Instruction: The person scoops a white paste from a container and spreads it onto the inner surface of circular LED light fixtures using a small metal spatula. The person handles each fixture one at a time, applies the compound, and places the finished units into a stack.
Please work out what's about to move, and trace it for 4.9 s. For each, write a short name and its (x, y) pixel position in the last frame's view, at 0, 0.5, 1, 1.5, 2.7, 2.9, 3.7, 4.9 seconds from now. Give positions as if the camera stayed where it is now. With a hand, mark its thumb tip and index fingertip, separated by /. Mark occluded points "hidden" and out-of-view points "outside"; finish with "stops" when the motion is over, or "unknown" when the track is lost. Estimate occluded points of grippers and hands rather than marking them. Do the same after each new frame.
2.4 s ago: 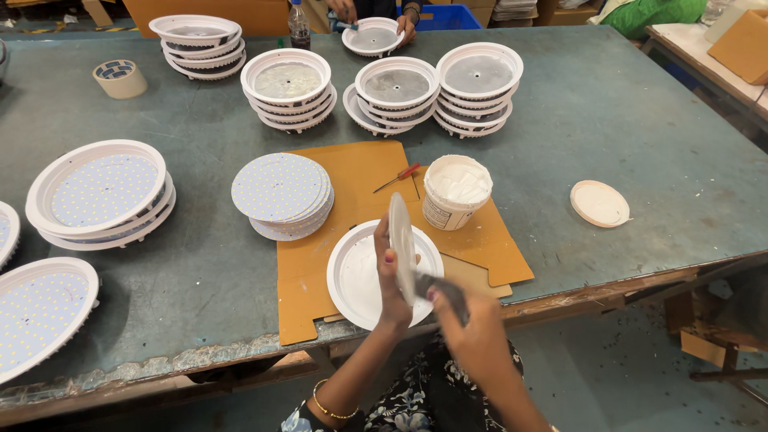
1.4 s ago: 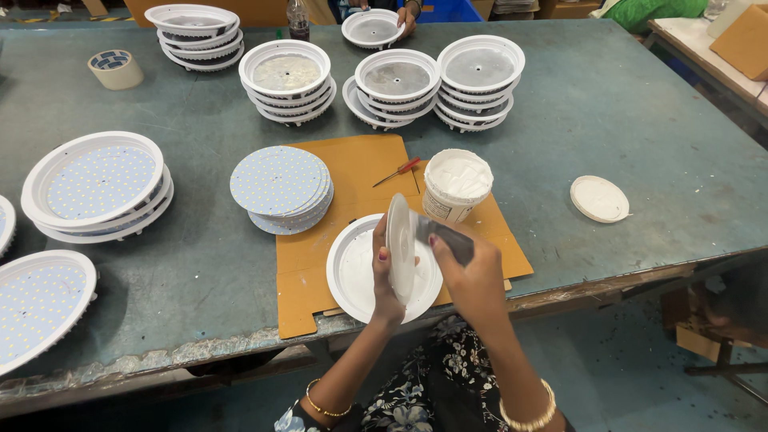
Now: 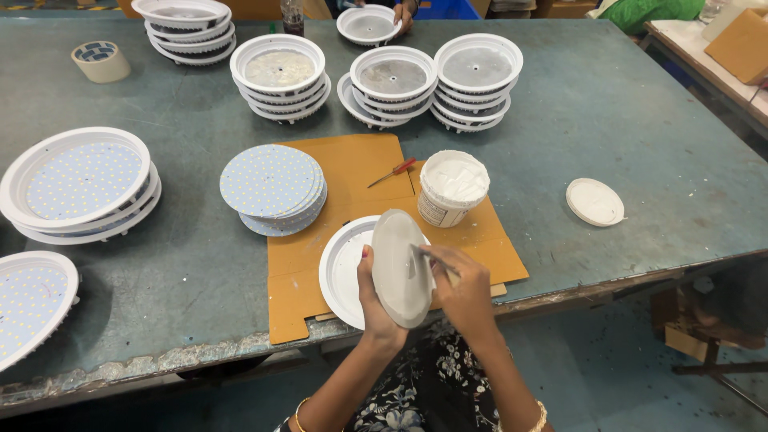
small metal spatula: (432, 258) (445, 258) (407, 300) (490, 238) (485, 227) (481, 227) (477, 238) (483, 236)
round LED board with metal back: (402, 268) (392, 268) (378, 272) (380, 269) (68, 276) outside (17, 286) (17, 286)
round white light housing: (374, 272) (374, 272) (374, 272) (374, 272) (72, 274) outside (27, 289) (27, 289)
round white light housing: (368, 25) (368, 25) (368, 25) (368, 25) (368, 25) (368, 25) (368, 25) (392, 67)
left hand: (361, 256)/(399, 242) (350, 264)/(390, 244) (338, 276)/(368, 251) (411, 309)/(408, 256) (37, 347)/(33, 343) outside (133, 246)/(97, 227) (396, 79)/(382, 73)
right hand: (435, 265)/(426, 245) (440, 259)/(432, 240) (418, 315)/(403, 283) (490, 241)/(491, 230) (485, 228)/(480, 218) (479, 227)/(476, 217) (476, 243)/(479, 233) (484, 238)/(482, 228)

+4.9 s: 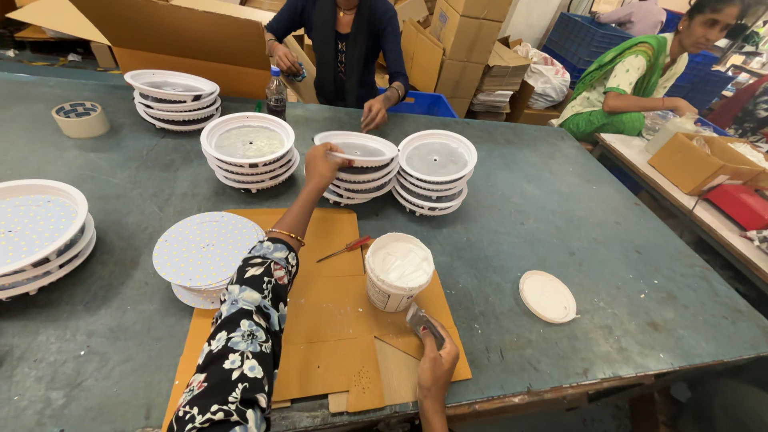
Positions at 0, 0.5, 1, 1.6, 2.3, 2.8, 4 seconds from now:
small metal spatula: (425, 325) (432, 324) (443, 270) (405, 261) (402, 257) (406, 250) (351, 353)
round white light housing: (355, 150) (298, 197) (293, 370) (297, 370) stops
left hand: (352, 162)/(340, 156) (253, 228)/(245, 211) (209, 379)/(225, 343) (241, 360)/(237, 338) (240, 359)/(235, 339) (240, 357)/(235, 337) (244, 356)/(258, 315)
right hand: (425, 328)/(424, 316) (435, 329)/(437, 316) (445, 278)/(445, 266) (403, 267)/(397, 258) (404, 258)/(400, 240) (404, 251)/(410, 235) (354, 364)/(356, 342)

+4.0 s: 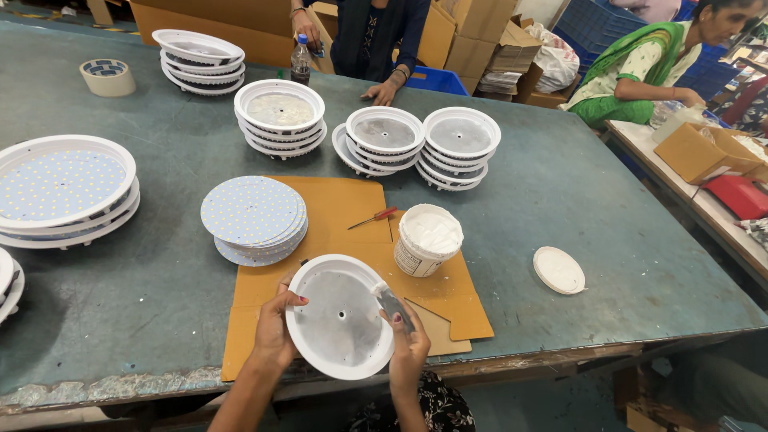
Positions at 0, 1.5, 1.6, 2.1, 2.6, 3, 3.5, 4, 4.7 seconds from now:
small metal spatula: (394, 307) (405, 293) (403, 291) (380, 320) (408, 335) (403, 348) (394, 370) (400, 352) (374, 378)
round white light housing: (341, 316) (368, 333) (370, 333) (384, 321) (379, 314) (381, 321) (388, 322) (384, 329) (381, 328)
left hand: (303, 302)/(309, 269) (357, 314)/(351, 287) (362, 312)/(356, 287) (371, 282)/(372, 268) (359, 265)/(363, 259) (369, 283)/(368, 268) (383, 311)/(373, 286) (365, 299)/(361, 280) (356, 296)/(356, 279)
right hand: (398, 316)/(397, 298) (403, 286)/(398, 292) (398, 288)/(394, 288) (380, 332)/(368, 310) (418, 342)/(400, 321) (405, 352)/(398, 332) (384, 368)/(384, 360) (406, 359)/(394, 339) (388, 389)/(367, 358)

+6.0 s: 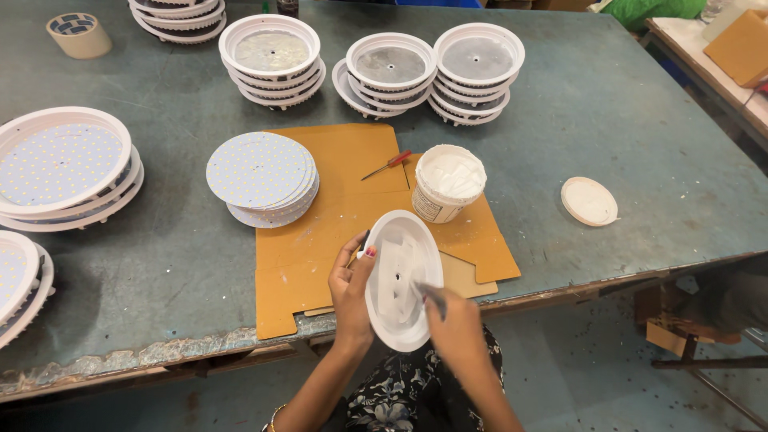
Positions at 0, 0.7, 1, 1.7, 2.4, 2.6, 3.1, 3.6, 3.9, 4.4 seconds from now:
small metal spatula: (430, 296) (384, 305) (408, 250) (444, 298) (403, 283) (393, 312) (404, 301) (427, 275) (435, 288) (490, 166)
round white light housing: (403, 280) (400, 281) (397, 277) (395, 276) (407, 281) (401, 278) (399, 277) (405, 281) (392, 259) (387, 251)
left hand: (370, 254)/(369, 235) (360, 251)/(362, 237) (359, 243)/(364, 230) (359, 240)/(362, 227) (379, 258)/(374, 237) (367, 248)/(365, 231) (363, 243)/(363, 230) (376, 255)/(374, 235) (367, 205)/(366, 204) (306, 167)/(247, 136)
right hand: (428, 299)/(423, 284) (393, 316)/(369, 289) (406, 258)/(392, 242) (443, 302)/(430, 284) (405, 297)/(394, 268) (412, 329)/(381, 307) (418, 315)/(400, 298) (432, 278)/(427, 262) (426, 293)/(422, 278) (484, 171)/(501, 148)

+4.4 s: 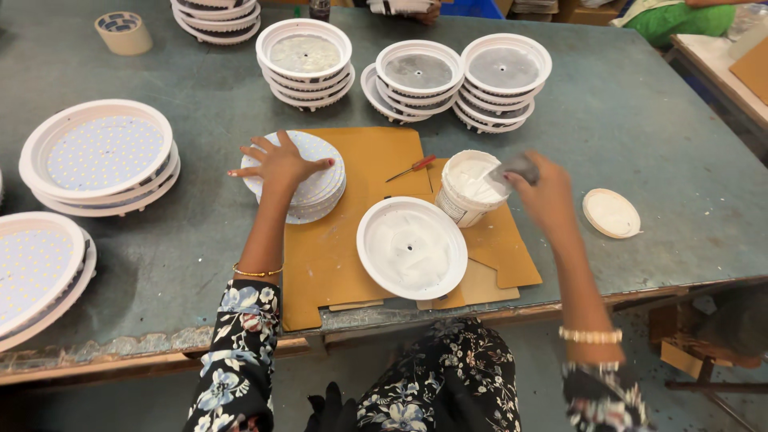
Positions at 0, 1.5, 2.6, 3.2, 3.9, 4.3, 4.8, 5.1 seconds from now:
small metal spatula: (512, 172) (464, 158) (433, 161) (389, 193) (408, 175) (410, 219) (399, 198) (390, 211)
round LED board with metal back: (292, 167) (381, 165) (394, 178) (374, 175) (369, 174) (360, 171) (365, 166) (361, 160)
left hand: (333, 165)/(279, 133) (350, 150)/(401, 141) (376, 159)/(417, 169) (360, 147)/(412, 152) (351, 138)/(418, 149) (344, 134)/(414, 148) (351, 158)/(391, 162) (363, 174)/(376, 152)
right hand: (507, 175)/(524, 155) (470, 163)/(466, 144) (429, 163)/(425, 145) (392, 197)/(380, 176) (422, 177)/(407, 162) (422, 228)/(407, 206) (397, 201)/(397, 188) (385, 215)/(385, 209)

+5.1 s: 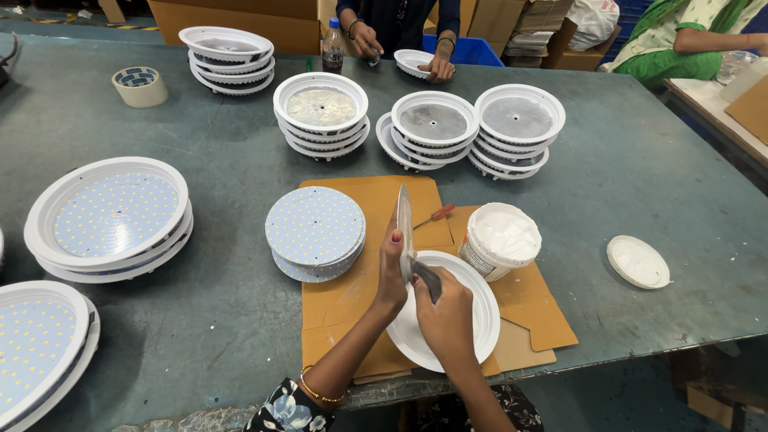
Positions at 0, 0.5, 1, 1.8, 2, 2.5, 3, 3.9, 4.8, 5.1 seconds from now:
small metal spatula: (422, 275) (420, 248) (421, 232) (426, 271) (447, 244) (424, 273) (423, 251) (554, 293) (530, 291) (530, 285)
round white light housing: (442, 312) (442, 312) (442, 312) (442, 312) (442, 312) (442, 312) (442, 312) (442, 312) (435, 314) (397, 331)
round LED board with metal back: (404, 234) (400, 240) (410, 245) (406, 241) (407, 240) (392, 238) (396, 233) (409, 233) (434, 311) (397, 331)
left hand: (395, 238)/(403, 210) (373, 229)/(404, 223) (376, 228)/(424, 218) (363, 212)/(425, 202) (364, 210)/(428, 202) (349, 218)/(392, 208) (370, 232)/(395, 217) (369, 215)/(418, 208) (398, 327)/(389, 309) (340, 348)/(339, 326)
right hand: (419, 280)/(416, 273) (421, 253)/(420, 238) (431, 235)/(416, 214) (432, 275)/(419, 257) (447, 245)/(435, 229) (437, 279)/(424, 260) (419, 255)/(421, 261) (548, 298)/(552, 286) (534, 293)/(540, 290) (531, 285)/(541, 285)

